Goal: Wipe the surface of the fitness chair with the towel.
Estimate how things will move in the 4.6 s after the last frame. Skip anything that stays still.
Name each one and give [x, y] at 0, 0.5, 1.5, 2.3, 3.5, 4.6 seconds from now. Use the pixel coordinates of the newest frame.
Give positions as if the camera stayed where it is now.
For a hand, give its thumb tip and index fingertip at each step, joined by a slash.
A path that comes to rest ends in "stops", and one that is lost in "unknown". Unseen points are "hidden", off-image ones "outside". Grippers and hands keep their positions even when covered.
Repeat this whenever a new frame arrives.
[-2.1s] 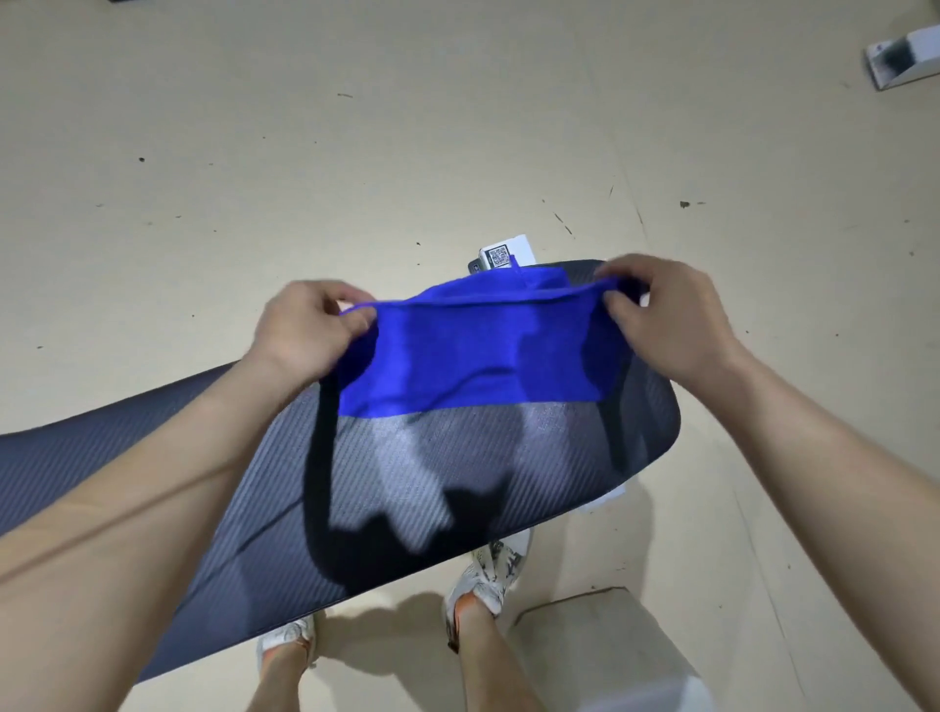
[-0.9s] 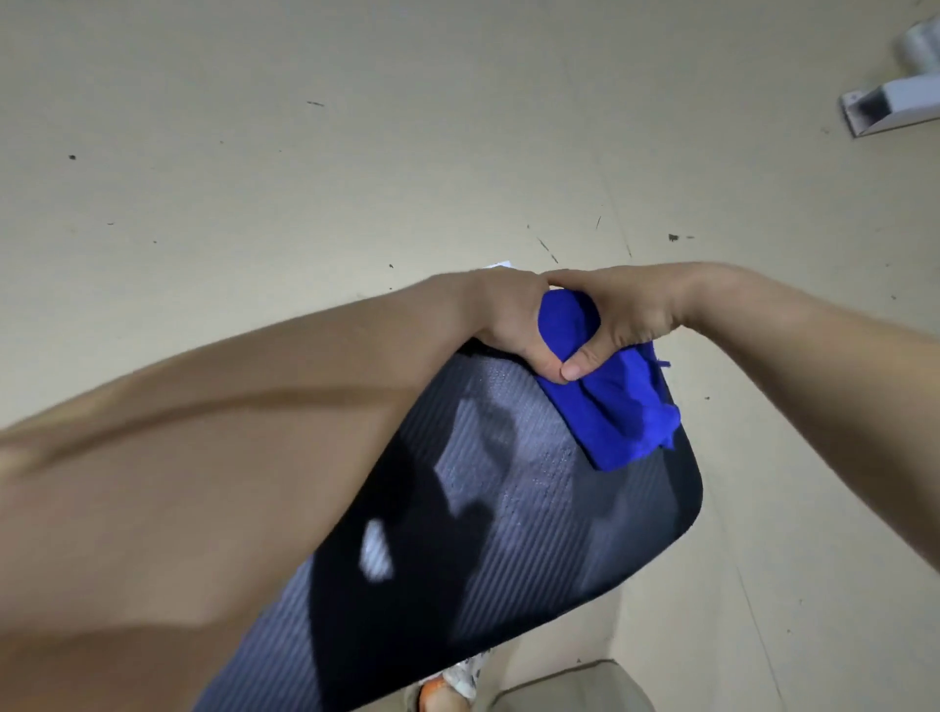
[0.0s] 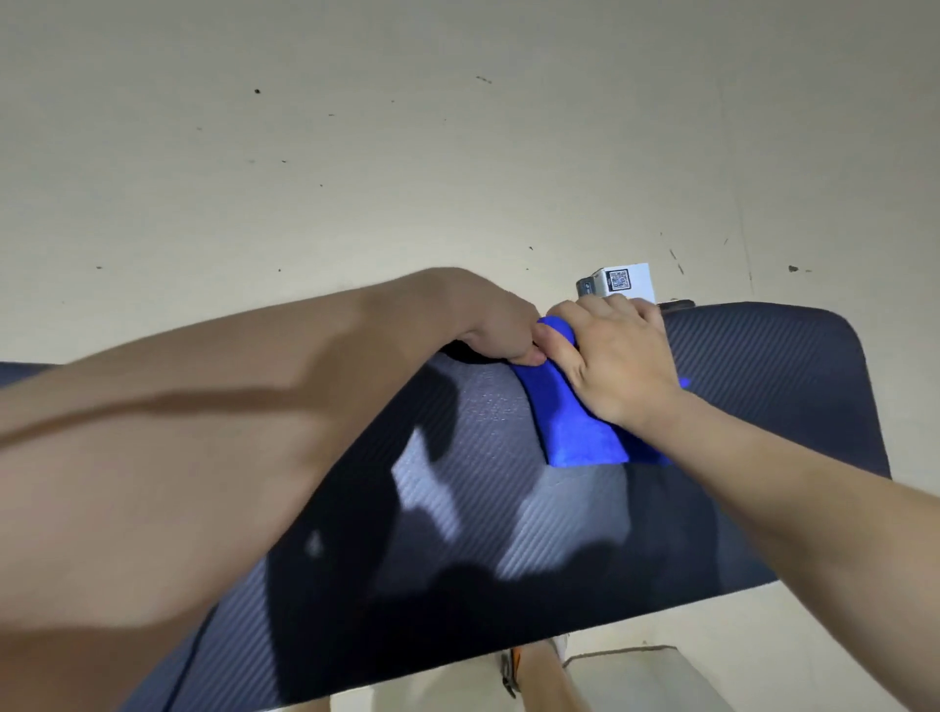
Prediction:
blue towel: [580, 411] [556, 427] [192, 475] outside outside outside
left hand: [542, 355]/[527, 356] [554, 372]/[539, 360] [172, 441]/[162, 396] outside outside outside
right hand: [536, 327]/[553, 332] [543, 326]/[558, 337] [192, 359]/[244, 388] outside outside outside

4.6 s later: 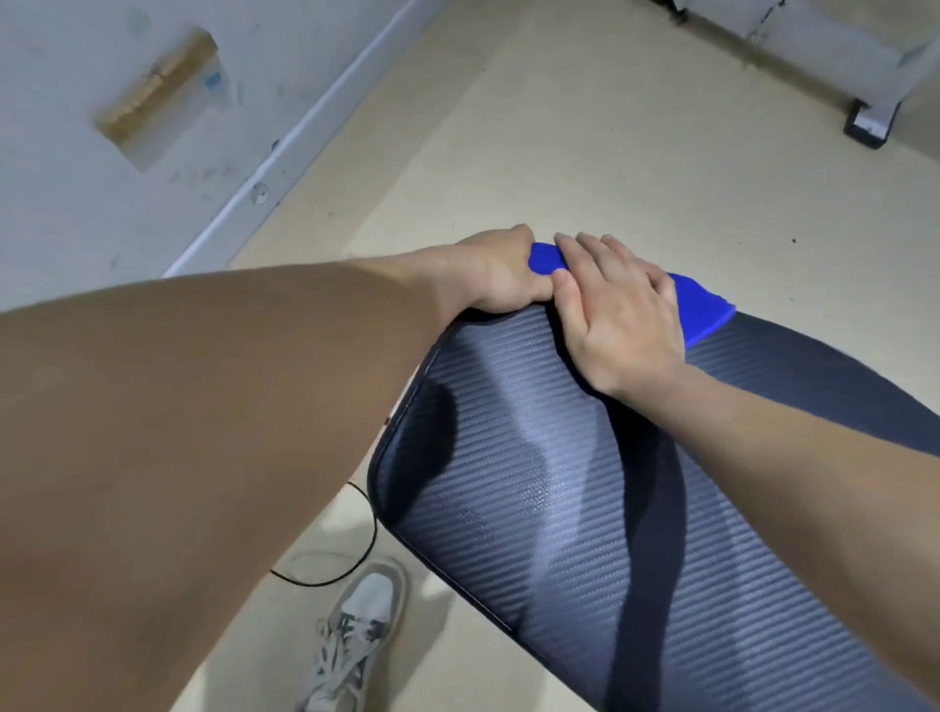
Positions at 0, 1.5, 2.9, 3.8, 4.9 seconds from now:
blue towel: [679, 301] [483, 331] [474, 499] [674, 693] outside
left hand: [555, 284]/[527, 266] [430, 303]/[441, 328] [441, 525]/[435, 547] outside/[616, 683] outside
right hand: [561, 273]/[563, 236] [401, 372]/[405, 325] [451, 509]/[408, 513] outside/[648, 702] outside

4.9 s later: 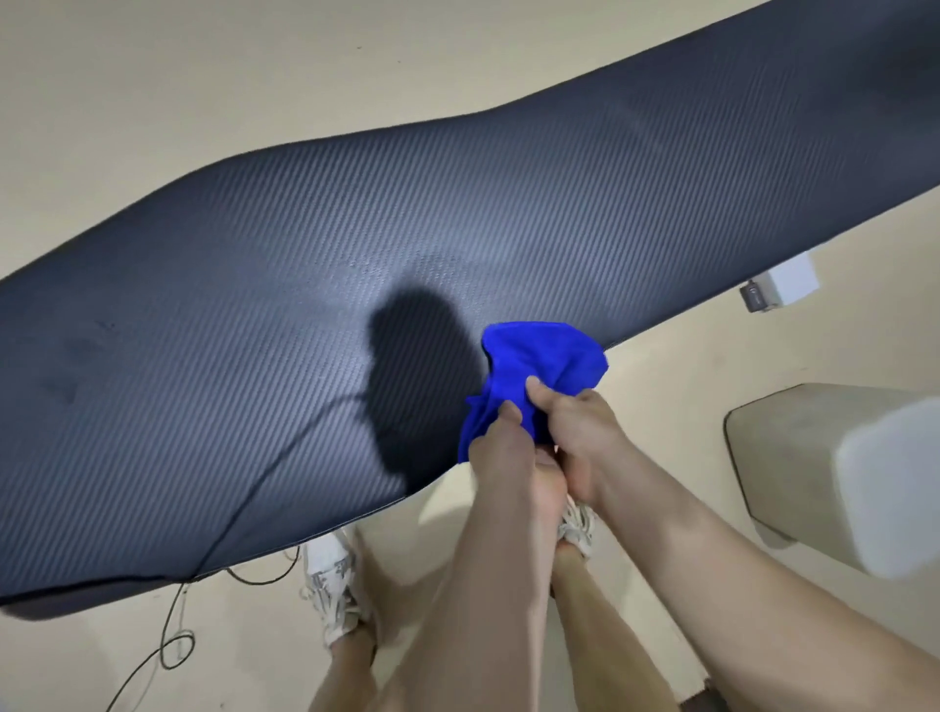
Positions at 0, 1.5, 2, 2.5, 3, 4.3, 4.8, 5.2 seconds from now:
blue towel: [532, 370] [644, 269] [713, 238] [801, 190] [921, 135] outside outside outside
left hand: [523, 407]/[528, 399] [657, 293]/[665, 311] [765, 283]/[754, 262] [783, 250]/[814, 166] [905, 189]/[926, 113] outside outside outside
right hand: [520, 383]/[520, 399] [659, 269]/[631, 321] [694, 266]/[684, 283] [791, 218]/[804, 219] [915, 166]/[933, 158] outside outside outside

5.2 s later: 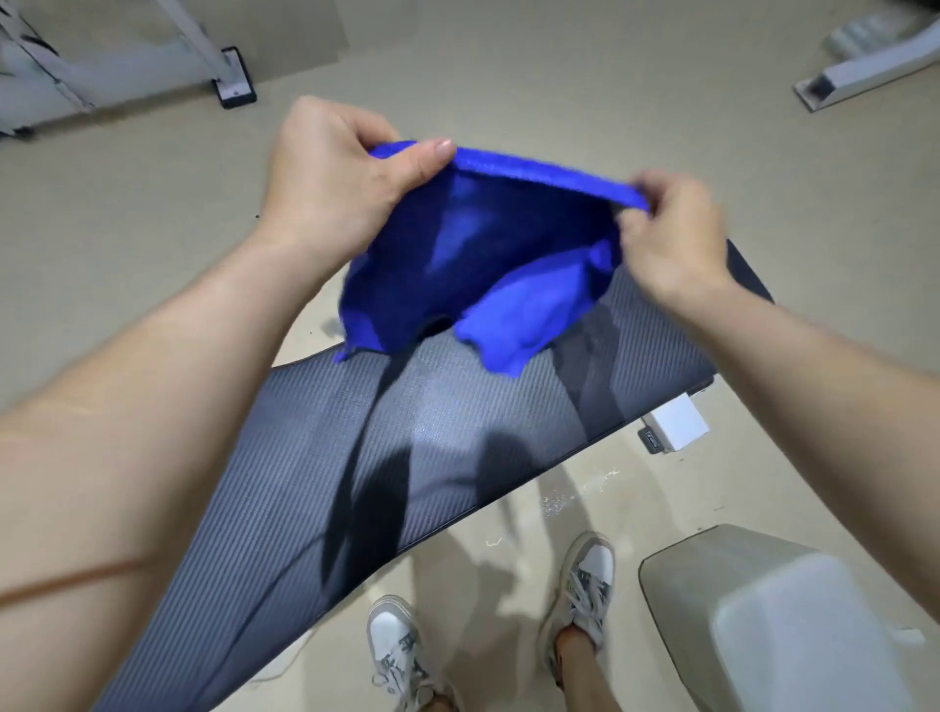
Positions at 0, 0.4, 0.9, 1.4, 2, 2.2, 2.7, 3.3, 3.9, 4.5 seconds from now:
blue towel: [477, 250] [521, 299] [494, 418] [479, 393] [580, 315] [603, 311] [506, 364] [597, 346] [348, 450] [130, 649]
left hand: [452, 133]/[387, 194] [477, 363]/[435, 368] [425, 490]/[398, 504] [391, 345]/[399, 329] [554, 329]/[545, 288] [572, 323]/[567, 282] [455, 337]/[423, 323] [590, 325]/[570, 282] [318, 442]/[280, 397] [81, 672]/[14, 662]
right hand: [631, 205]/[608, 207] [666, 343]/[638, 323] [613, 470]/[603, 467] [556, 353]/[557, 306] [573, 337]/[569, 300] [590, 328]/[593, 291] [463, 408]/[461, 361] [594, 374]/[601, 332] [323, 503]/[329, 443] [137, 704]/[92, 663]

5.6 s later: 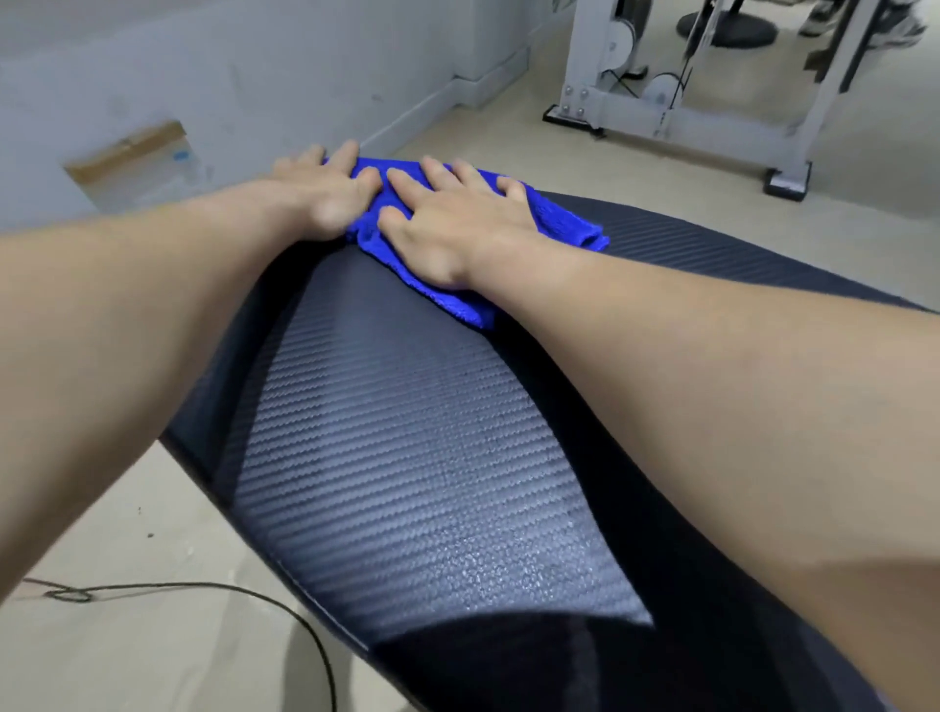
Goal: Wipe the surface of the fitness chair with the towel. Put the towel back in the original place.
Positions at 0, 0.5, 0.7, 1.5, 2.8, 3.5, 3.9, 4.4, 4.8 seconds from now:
blue towel: [433, 220] [586, 248] [595, 311] [785, 354] outside outside outside outside hidden
left hand: [370, 172]/[346, 146] [547, 210]/[544, 176] [553, 266]/[550, 217] [744, 307]/[711, 242] outside outside outside outside unknown
right hand: [395, 207]/[397, 165] [579, 246]/[575, 201] [586, 331]/[577, 262] [849, 394]/[799, 306] outside unknown

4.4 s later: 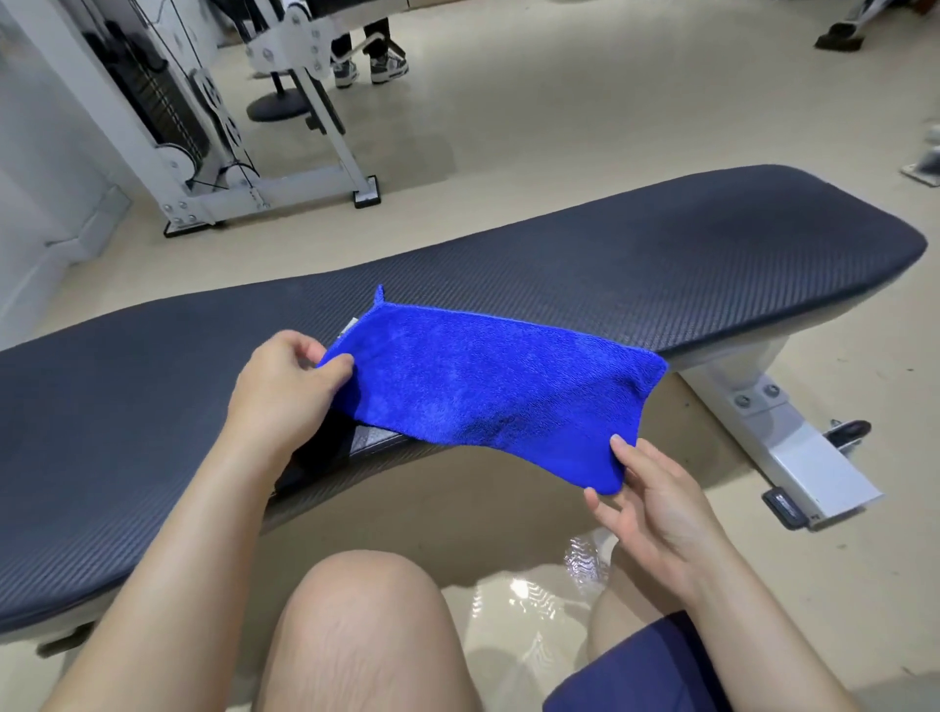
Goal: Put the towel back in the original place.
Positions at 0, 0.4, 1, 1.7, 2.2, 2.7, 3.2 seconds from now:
blue towel: [496, 385] [560, 375] [603, 419] [937, 498] outside outside outside
left hand: [346, 353]/[330, 363] [464, 384]/[502, 342] [618, 369]/[624, 357] [889, 487]/outside outside outside outside
right hand: [604, 442]/[600, 439] [596, 400]/[620, 331] [635, 409]/[621, 323] outside outside outside outside

